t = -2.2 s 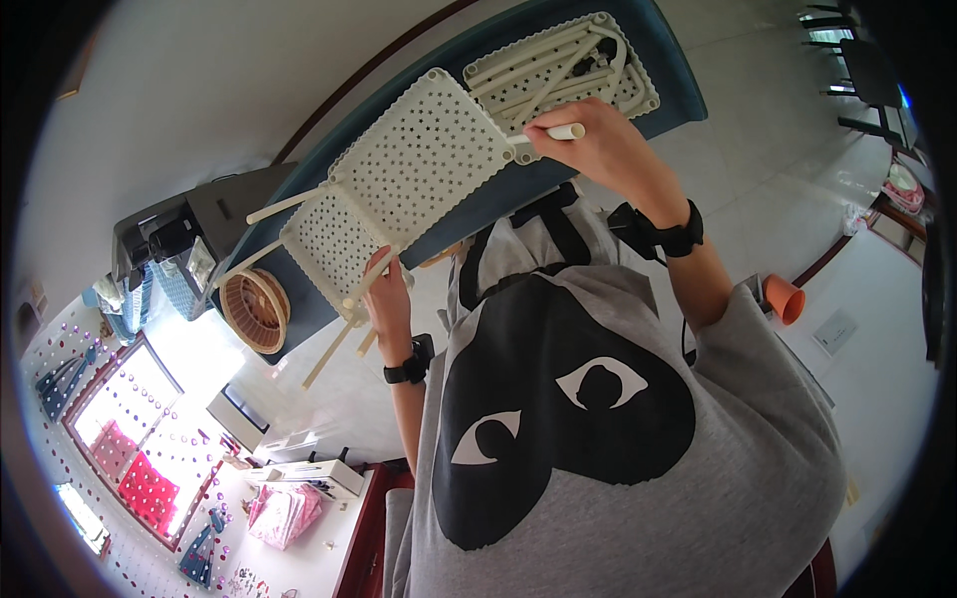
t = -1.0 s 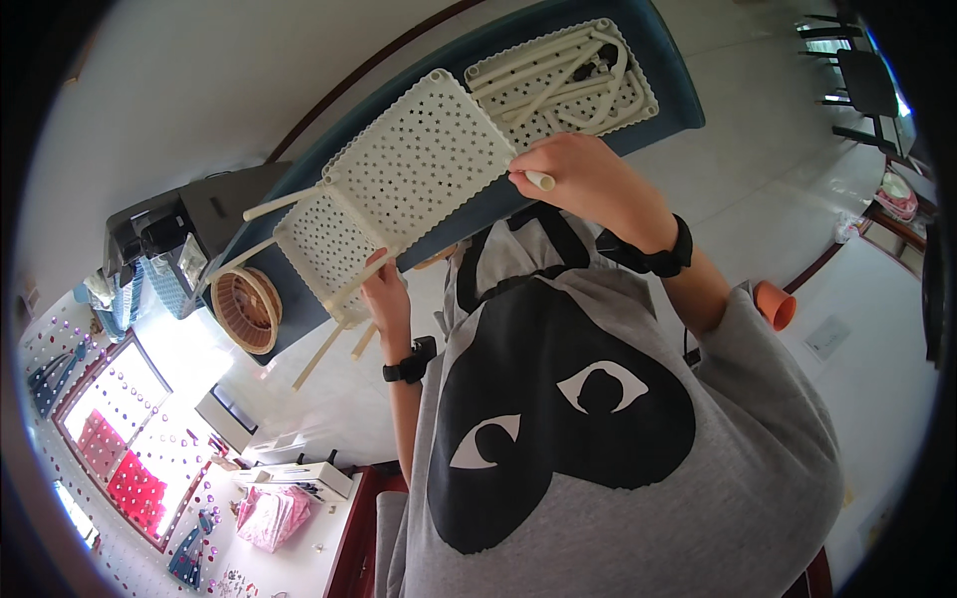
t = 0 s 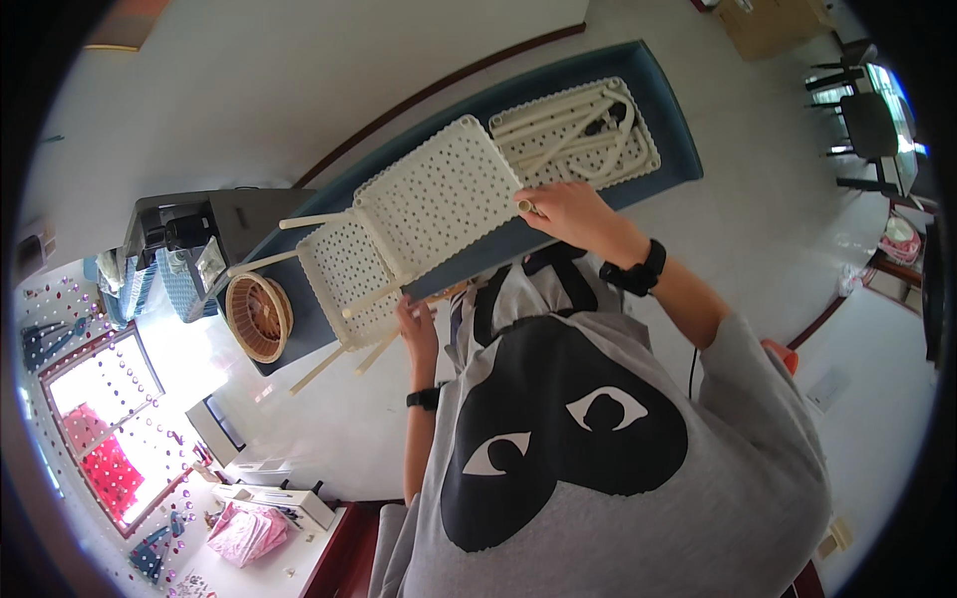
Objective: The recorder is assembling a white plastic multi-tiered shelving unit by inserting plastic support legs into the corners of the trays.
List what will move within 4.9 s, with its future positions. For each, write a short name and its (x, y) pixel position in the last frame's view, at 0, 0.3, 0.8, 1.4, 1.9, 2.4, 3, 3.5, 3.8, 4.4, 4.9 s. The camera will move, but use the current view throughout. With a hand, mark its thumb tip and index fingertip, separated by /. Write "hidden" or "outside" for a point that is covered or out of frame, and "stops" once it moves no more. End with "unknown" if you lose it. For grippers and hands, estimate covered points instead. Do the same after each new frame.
white plastic support leg: (526, 205) (518, 205) (526, 213) (519, 217) (504, 224) stops
white plastic support leg: (372, 299) (372, 299) (386, 283) (383, 275) (364, 287) (356, 288) stops
white plastic support leg: hidden hidden hidden hidden hidden hidden (475, 86) (410, 156) (235, 236) (241, 168) (282, 172)
white plastic support leg: hidden hidden hidden hidden hidden hidden (469, 97) (385, 153) (264, 226) (279, 160) (480, 108)
white plastic support leg: hidden hidden hidden hidden hidden hidden (511, 105) (499, 137) (563, 111) hidden hidden
left hand: (419, 304)/(402, 294) (401, 310)/(386, 302) (414, 283)/(386, 262) (404, 268)/(398, 256) (395, 273)/(387, 257) (395, 304)/(398, 293) (398, 248)/(388, 221) (427, 195)/(412, 197) (314, 226)/(318, 216) (332, 174)/(336, 161) (324, 177)/(328, 168)
right hand: (528, 214)/(526, 205) (513, 220)/(520, 202) (521, 208)/(524, 204) (518, 215)/(523, 211) (518, 227)/(510, 213) (550, 158)/(543, 143) (472, 87)/(456, 74) (465, 131)/(431, 58) (554, 129)/(558, 84) (381, 166)/(362, 130) (456, 120)/(460, 119)

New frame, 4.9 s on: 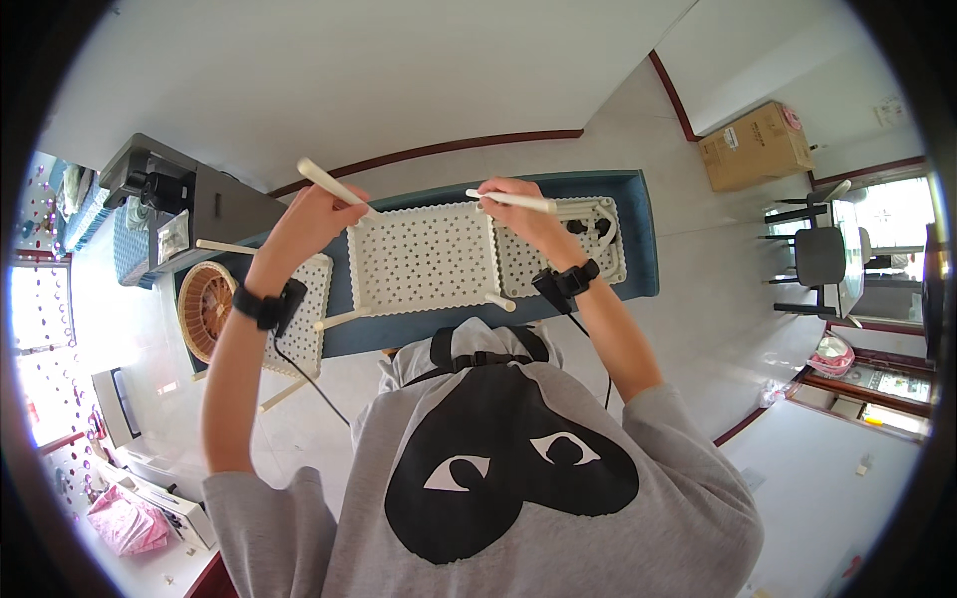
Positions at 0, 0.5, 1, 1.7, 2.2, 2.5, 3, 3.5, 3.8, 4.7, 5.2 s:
white plastic support leg: (335, 187) (336, 199) (331, 210) stops
white plastic support leg: (514, 200) (518, 207) (514, 203) (483, 183) (477, 173) (485, 187) (483, 176) stops
left hand: (357, 207)/(359, 199) (341, 217)/(347, 209) (341, 222)/(346, 218) (344, 225)/(349, 221) (340, 225)/(346, 220) (317, 223)/(323, 205) (434, 473)/(433, 467) (553, 492)/(552, 489) (568, 521)/(566, 517) (510, 529)/(512, 525) (492, 493)/(493, 491)
right hand: (481, 200)/(482, 199) (492, 204)/(500, 206) (491, 204)/(497, 208) (477, 198)/(488, 200) (469, 196)/(475, 194) (495, 250)/(501, 239) (545, 338)/(534, 311) (559, 370)/(553, 361) (540, 408)/(545, 394) (482, 513)/(465, 490) (485, 526)/(459, 494)

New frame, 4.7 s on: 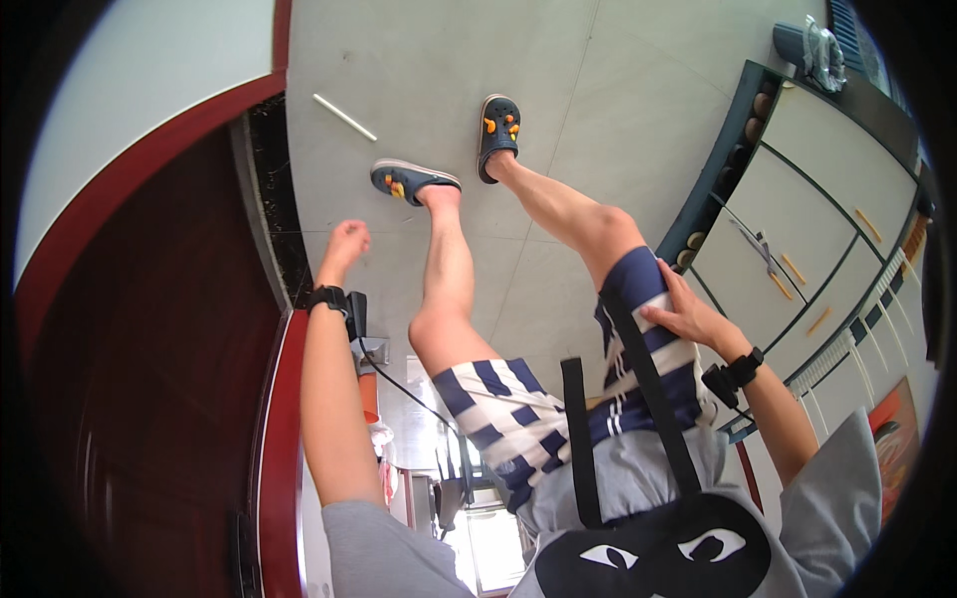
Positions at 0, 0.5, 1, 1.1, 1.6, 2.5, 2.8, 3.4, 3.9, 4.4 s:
white perforated plastic tray: (821, 358) (821, 358) (821, 358) (821, 358) (821, 358) (821, 358) (821, 358) (821, 358) (828, 350) (821, 415)
white plastic support leg: (807, 420) (807, 420) (807, 420) (807, 420) (807, 420) (807, 420) (807, 420) (807, 420) (805, 408) (799, 477)
white plastic support leg: (863, 379) (863, 379) (863, 379) (863, 379) (863, 379) (863, 379) (863, 379) (863, 379) (863, 379) (834, 479)
white plastic support leg: (864, 365) (864, 365) (864, 365) (864, 365) (864, 365) (864, 365) (864, 365) (864, 365) (864, 365) (860, 419)
white plastic support leg: (816, 402) (816, 402) (816, 402) (816, 402) (816, 402) (816, 402) (816, 402) (816, 402) (816, 402) (822, 438)
white plastic support leg: (345, 117) (338, 124) (356, 116) (362, 119) (401, 221) (841, 245) (883, 276) (848, 209) (835, 194) (846, 202)
left hand: (364, 224)/(367, 222) (389, 149)/(382, 145) (401, 145)/(385, 143) (407, 151)/(394, 146) (328, 203)/(336, 206) (893, 304)/(897, 302) (913, 317)/(916, 312) (872, 228)/(869, 210) (848, 220)/(865, 212) (866, 234)/(870, 217)
right hand: (645, 310)/(662, 262) (628, 323)/(660, 248) (628, 316)/(660, 244) (622, 317)/(654, 248) (679, 358)/(668, 311) (805, 383)/(805, 375) (795, 414)/(786, 418) (797, 392)/(786, 396) (796, 380)/(790, 372) (791, 448)/(791, 435)

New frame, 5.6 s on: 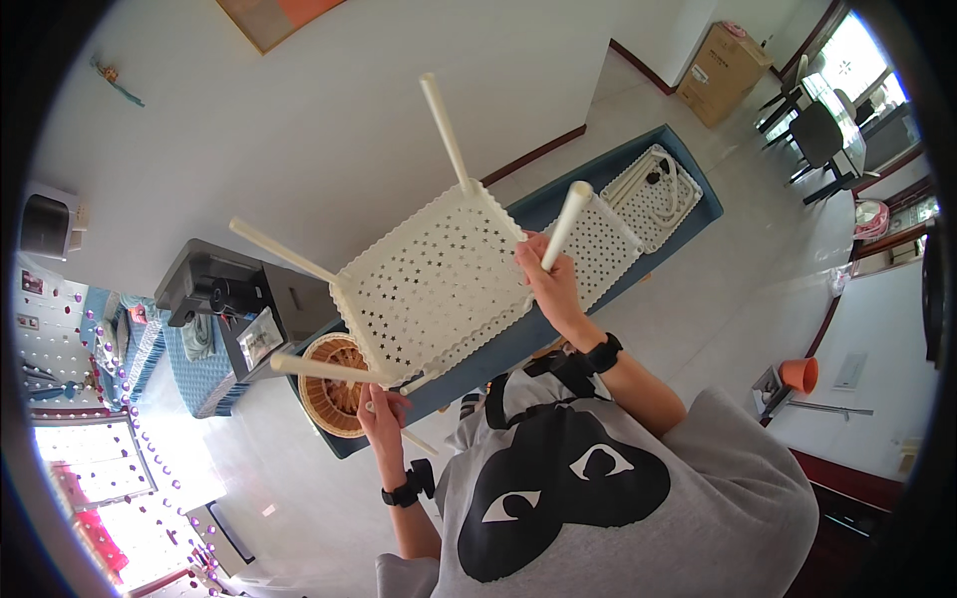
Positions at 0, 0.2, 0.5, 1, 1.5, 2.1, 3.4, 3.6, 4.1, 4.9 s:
white perforated plastic tray: (434, 284) (426, 294) (429, 288) (421, 293) (419, 294) (412, 294) (422, 299) (424, 299) (410, 299) (429, 293)
white plastic support leg: (564, 226) (546, 230) (544, 250) (509, 268) (512, 258) (491, 257) (486, 276) (485, 269) (487, 261) (518, 259)
white plastic support leg: (329, 371) (310, 398) (337, 411) (315, 424) (310, 417) (304, 414) (298, 419) (299, 418) (296, 422) (305, 413)
white plastic support leg: (284, 251) (269, 266) (277, 281) (267, 288) (263, 289) (259, 291) (264, 283) (266, 281) (255, 288) (269, 276)
white plastic support leg: (447, 133) (431, 137) (426, 146) (408, 149) (398, 147) (389, 147) (408, 144) (413, 144) (394, 143) (434, 160)
white plastic support leg: (417, 441) (430, 438) (418, 437) (411, 437) (411, 422) (409, 418) (414, 419) (414, 416) (406, 418) (424, 422)
left hand: (372, 384)/(391, 379) (359, 394)/(385, 387) (371, 391)/(389, 400) (361, 390)/(382, 390) (356, 387)/(380, 377) (350, 389)/(377, 376) (354, 390)/(347, 370) (356, 389)/(348, 367) (350, 395)/(348, 375) (351, 388)/(396, 381)
right hand: (518, 248)/(522, 274) (507, 261)/(512, 276) (523, 280)/(511, 245) (515, 254)/(493, 282) (518, 246)/(501, 290) (507, 254)/(495, 287) (517, 259)/(488, 258) (516, 262)/(493, 265) (505, 257)/(482, 254) (511, 265)/(492, 268)

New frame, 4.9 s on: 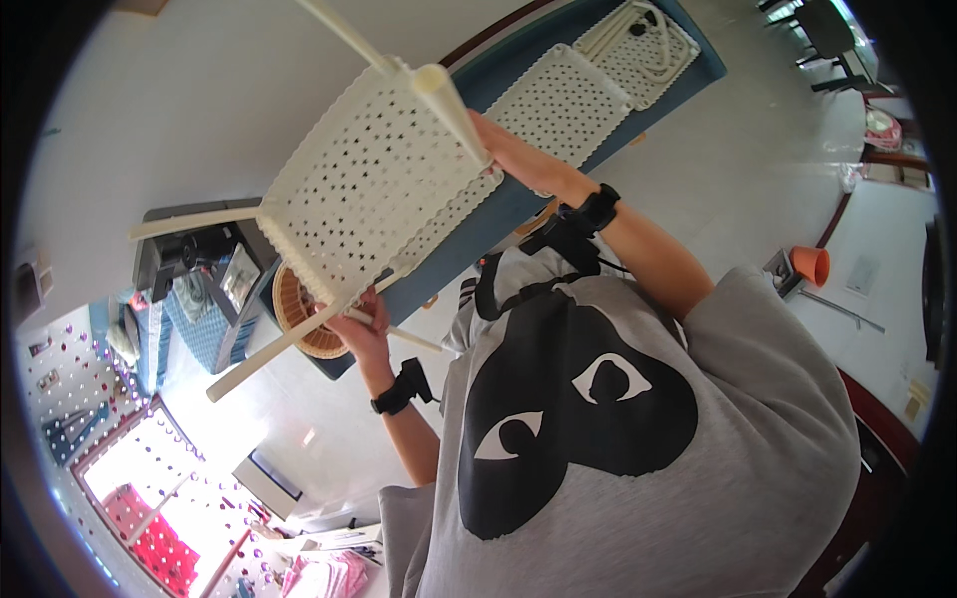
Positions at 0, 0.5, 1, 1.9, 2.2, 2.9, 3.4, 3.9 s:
white perforated tray with four legs: (440, 224) (440, 224) (440, 224) (440, 224) (440, 224) (442, 213) (417, 203) (421, 196)
white plastic support leg: (452, 115) (455, 109) (451, 100) (388, 134) (397, 136) (497, 119) (536, 92) (570, 54)
white plastic support leg: (274, 350) (271, 355) (270, 351) (271, 366) (272, 365) (307, 353) (330, 314) (387, 224)
white plastic support leg: (194, 221) (189, 228) (192, 225) (192, 245) (192, 242) (199, 238) (214, 204) (237, 152)
white plastic support leg: (347, 34) (345, 44) (347, 44) (288, 39) (295, 39) (331, 23) (358, 8) outside
white plastic support leg: (395, 330) (393, 331) (388, 341) (392, 328) (392, 322) (394, 318) (358, 346) (314, 282)
left hand: (309, 310)/(356, 290) (308, 309)/(356, 296) (311, 310)/(341, 282) (313, 318)/(357, 292) (310, 318)/(355, 297) (325, 312)/(360, 288) (309, 308)/(311, 280) (279, 213)/(290, 196)
right hand: (454, 128)/(436, 138) (454, 129)/(441, 140) (458, 126)/(446, 140) (446, 122)/(433, 146) (449, 127)/(432, 146) (478, 129)/(456, 129) (450, 78)/(438, 84) (405, 61)/(411, 51)

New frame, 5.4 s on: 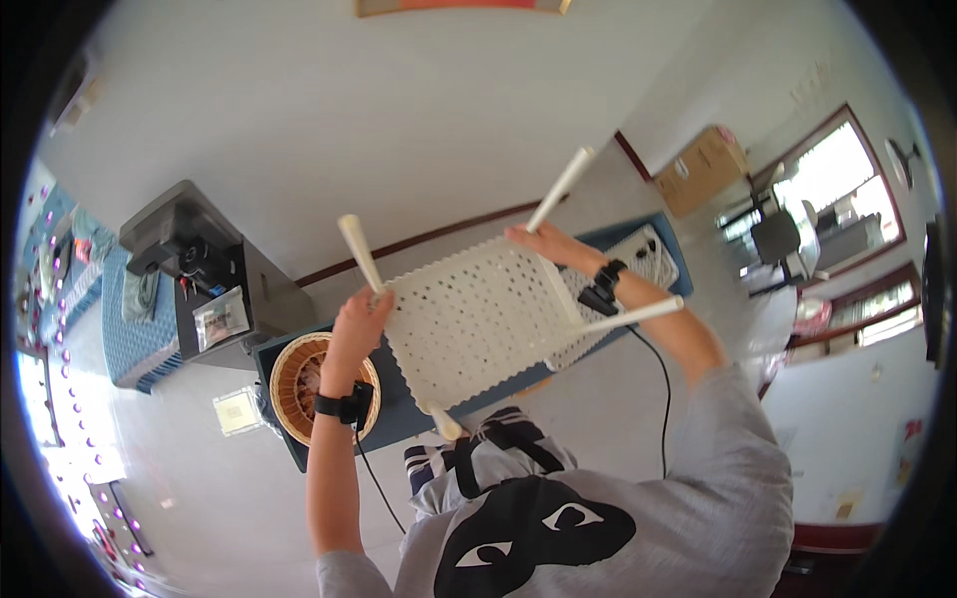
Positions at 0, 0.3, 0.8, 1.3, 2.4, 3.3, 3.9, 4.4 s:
white perforated plastic tray: (478, 320) (471, 319) (463, 323) (453, 319) (480, 316) (491, 313) (496, 313) (509, 318)
white plastic support leg: (631, 315) (622, 319) (576, 324) (520, 342) (487, 398) (517, 379) (554, 389) (564, 384)
white plastic support leg: (444, 422) (389, 442) (339, 430) (308, 425) (466, 393) hidden hidden hidden
white plastic support leg: (362, 254) (324, 259) (304, 260) (277, 260) (423, 248) hidden hidden hidden
white plastic support leg: (561, 188) (541, 179) (505, 176) (479, 179) (437, 204) (470, 200) (492, 210) (503, 214)
left hand: (388, 299)/(380, 304) (384, 295)/(374, 310) (373, 292)/(368, 299) (358, 285)/(352, 287) (308, 529)/(306, 552) (493, 255)/(463, 233) (485, 239)/(472, 246) (501, 250)/(483, 257)
right hand: (506, 235)/(508, 238) (501, 230)/(502, 241) (498, 232)/(497, 238) (495, 236)/(500, 256) (495, 256)/(476, 252) (490, 258)/(477, 254) (493, 272)/(479, 266) (503, 274)/(490, 268)

